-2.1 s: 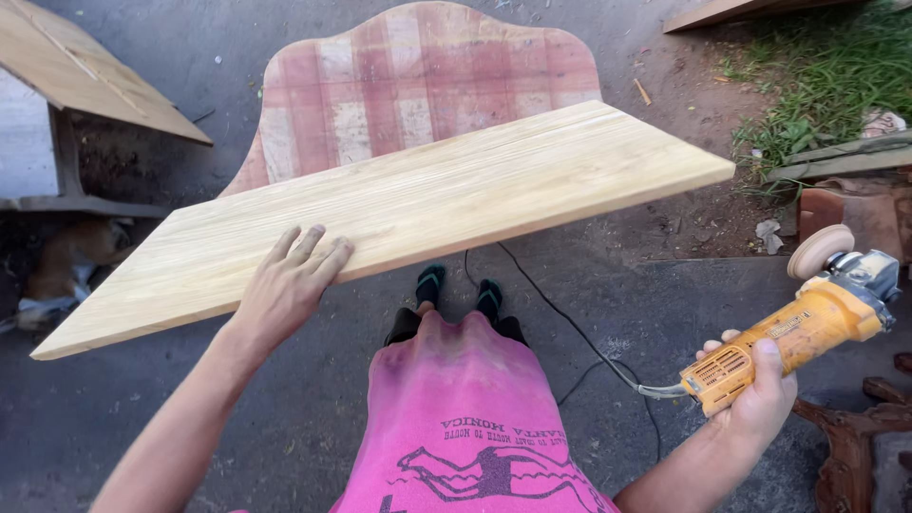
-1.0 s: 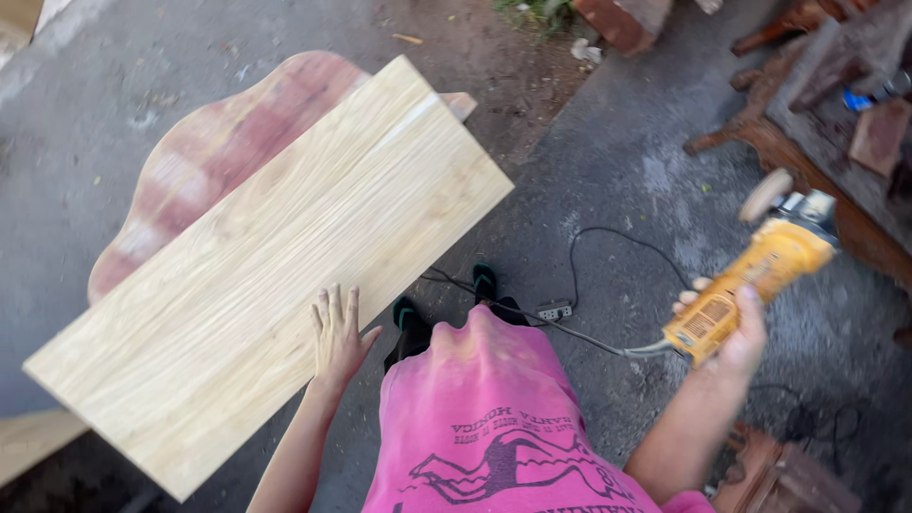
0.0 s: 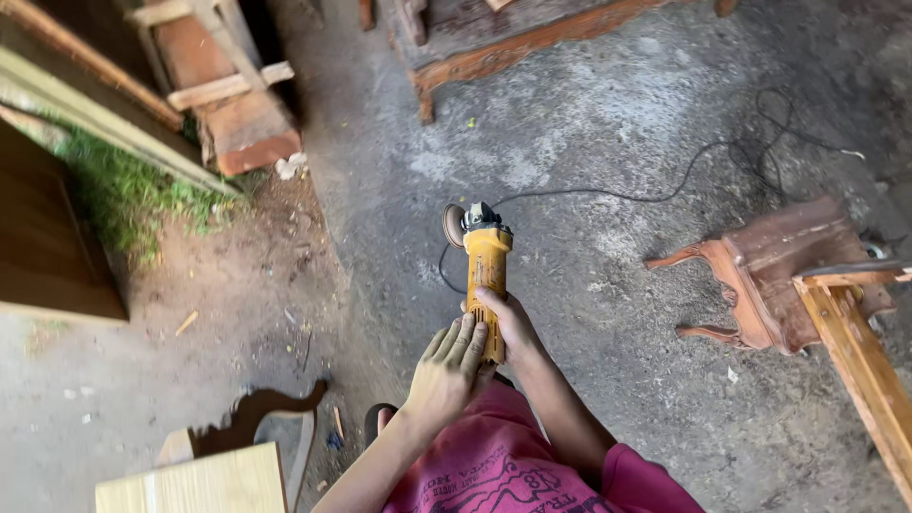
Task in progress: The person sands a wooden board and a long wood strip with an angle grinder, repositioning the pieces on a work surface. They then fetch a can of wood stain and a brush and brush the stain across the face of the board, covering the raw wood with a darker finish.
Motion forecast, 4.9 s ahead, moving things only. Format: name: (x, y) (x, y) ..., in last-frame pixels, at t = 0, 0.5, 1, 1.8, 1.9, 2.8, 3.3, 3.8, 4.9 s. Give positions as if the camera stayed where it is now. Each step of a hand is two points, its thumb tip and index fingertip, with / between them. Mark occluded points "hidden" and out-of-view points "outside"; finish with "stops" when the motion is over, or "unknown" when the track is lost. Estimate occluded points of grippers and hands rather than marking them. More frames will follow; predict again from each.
yellow angle grinder: (486, 282) (561, 232) (581, 127) (529, 2) outside outside (452, 7) (457, 7) (461, 11)
left hand: (490, 366)/(474, 322) (549, 281)/(549, 289) (567, 165)/(572, 166) (546, 18)/(540, 25) (539, 14)/(532, 19) outside outside outside outside
right hand: (482, 288)/(472, 293) (555, 242)/(546, 237) (570, 128)/(567, 123) (620, 227)/(614, 254) (638, 204)/(630, 226) (659, 126)/(662, 149) (677, 109)/(694, 137) (652, 82)/(663, 110) (704, 112)/(699, 135)

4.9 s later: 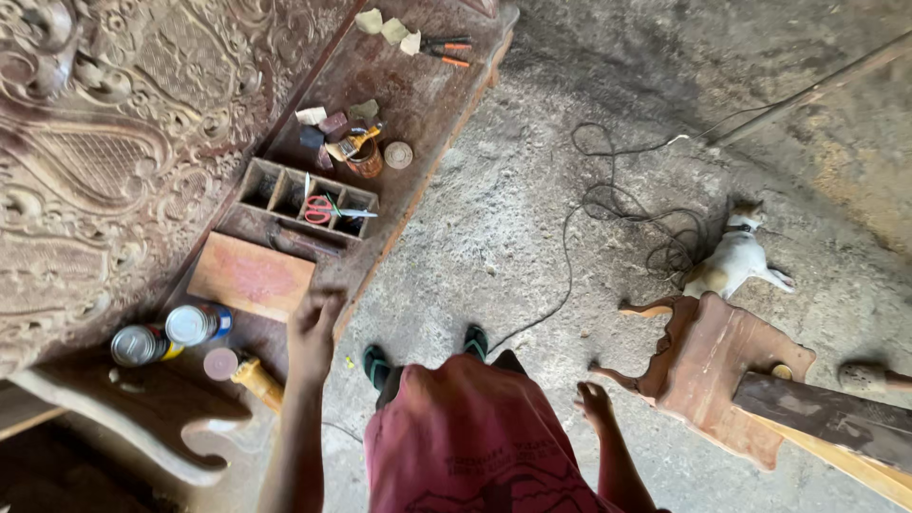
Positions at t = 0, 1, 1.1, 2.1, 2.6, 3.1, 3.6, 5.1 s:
paintbrush with orange handle: (353, 143) (353, 143) (353, 143) (353, 143) (353, 143) (353, 143) (353, 143) (353, 112)
left hand: (341, 297)/(345, 297) (826, 482)/(882, 462) (811, 451)/(875, 430) (304, 150)/(284, 102) (398, 43)/(406, 32) (450, 5)/(444, 1) (350, 196)/(331, 214) (376, 159)/(329, 181)
right hand: (569, 368)/(575, 367) (609, 360)/(607, 365) (613, 351)/(611, 355) (649, 146)/(674, 147) (416, 33)/(391, 62) outside (421, 83)/(422, 73) (385, 103)/(393, 107)

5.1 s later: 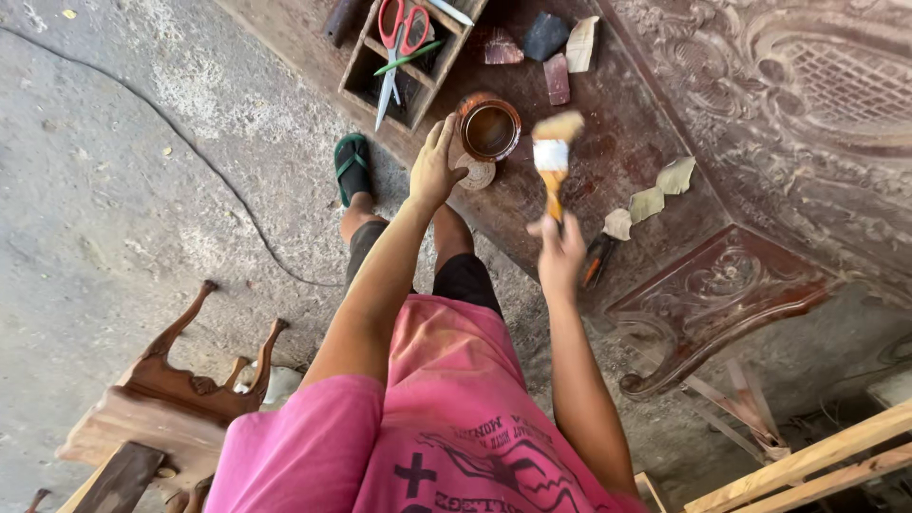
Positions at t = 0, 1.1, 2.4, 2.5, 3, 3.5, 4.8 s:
paintbrush with orange handle: (551, 168) (601, 272) outside outside outside outside outside
open can of wood stain: (489, 128) (515, 122) outside outside outside outside outside
left hand: (478, 170)/(461, 85) (518, 160)/(522, 86) outside outside outside outside outside
right hand: (547, 215)/(542, 218) (631, 297)/(625, 291) outside outside outside outside outside

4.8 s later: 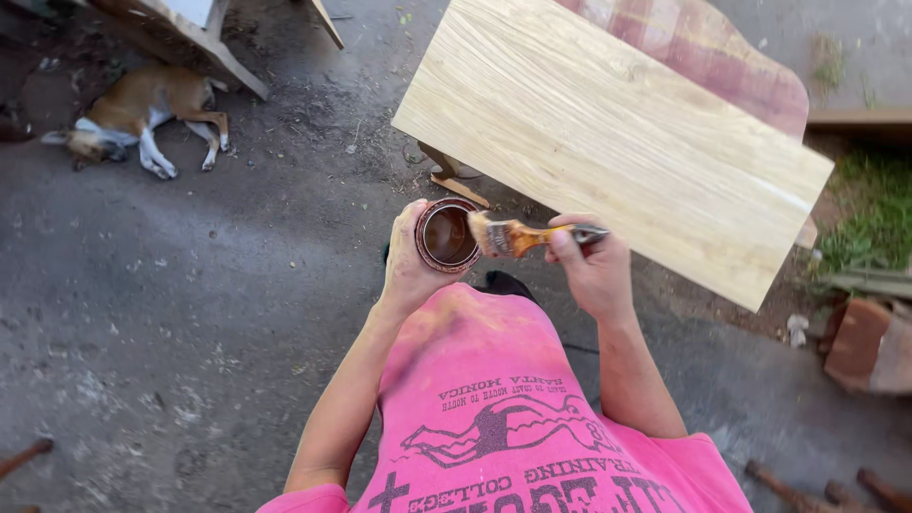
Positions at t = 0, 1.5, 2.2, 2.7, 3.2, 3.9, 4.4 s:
paintbrush with orange handle: (527, 237) (527, 150) (525, 147) (536, 155) (535, 179) (535, 178) (483, 136)
open can of wood stain: (449, 237) (511, 156) (499, 150) (489, 132) (427, 67) (375, 69) (341, 74)
left hand: (468, 262)/(421, 203) (511, 187)/(518, 108) (493, 187)/(512, 113) (486, 168)/(497, 90) (447, 106)/(423, 23) (399, 114)/(362, 33) (371, 120)/(331, 44)
right hand: (555, 234)/(552, 224) (526, 151)/(536, 146) (540, 151)/(547, 149) (549, 154)/(552, 158) (546, 176)/(548, 176) (543, 182)/(546, 183) (493, 132)/(499, 132)

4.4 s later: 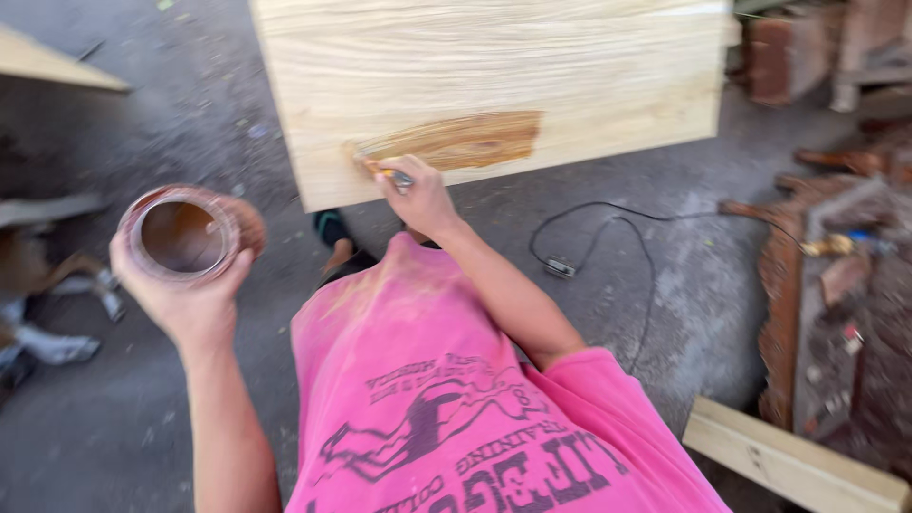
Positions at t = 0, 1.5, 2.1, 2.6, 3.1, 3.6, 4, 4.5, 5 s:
paintbrush with orange handle: (378, 168) (305, 140) (318, 203) (376, 190) (373, 207) (351, 186) (337, 154) (302, 2) (278, 58)
open can of wood stain: (182, 237) (125, 285) (141, 258) (190, 231) (221, 215) (200, 236) (180, 253) (174, 275) (157, 278)
left hand: (257, 251)/(139, 218) (206, 287)/(60, 283) (221, 271)/(72, 246) (257, 250)/(132, 212) (283, 242)/(171, 196) (267, 259)/(149, 222) (251, 263)/(117, 235) (243, 275)/(109, 262) (229, 276)/(86, 271)
right hand: (386, 160)/(390, 150) (310, 140)/(297, 132) (335, 204)/(310, 194) (376, 192)/(377, 184) (392, 211)/(393, 202) (362, 188)/(361, 179) (337, 155)/(332, 147) (287, 23)/(288, 26) (260, 23)/(264, 25)

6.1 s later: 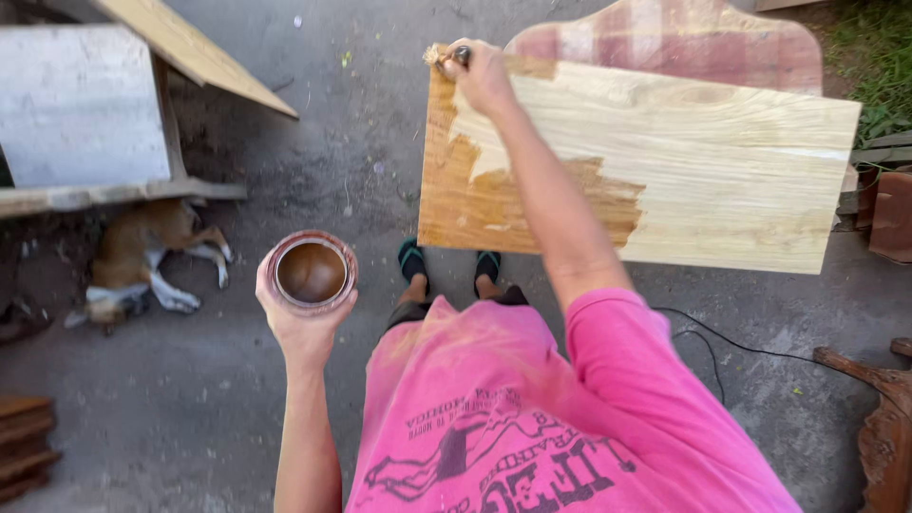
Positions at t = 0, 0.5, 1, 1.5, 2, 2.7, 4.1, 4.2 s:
paintbrush with orange handle: (447, 57) (470, 208) (509, 261) (659, 275) (544, 264) (533, 255) (638, 181) (565, 172)
open can of wood stain: (311, 272) (352, 251) (388, 240) (461, 237) (514, 253) (507, 257) (288, 233) (276, 218)
left hand: (359, 287)/(272, 245) (392, 274)/(321, 221) (418, 273)/(368, 208) (473, 275)/(449, 203) (517, 281)/(506, 213) (515, 288)/(504, 228) (337, 256)/(256, 204) (325, 247)/(241, 189)
right hand: (433, 54)/(435, 53) (473, 201)/(476, 198) (525, 261)/(529, 254) (674, 281)/(678, 277) (554, 267)/(562, 260) (527, 257)/(539, 251) (640, 161)/(642, 164) (564, 154)/(566, 160)

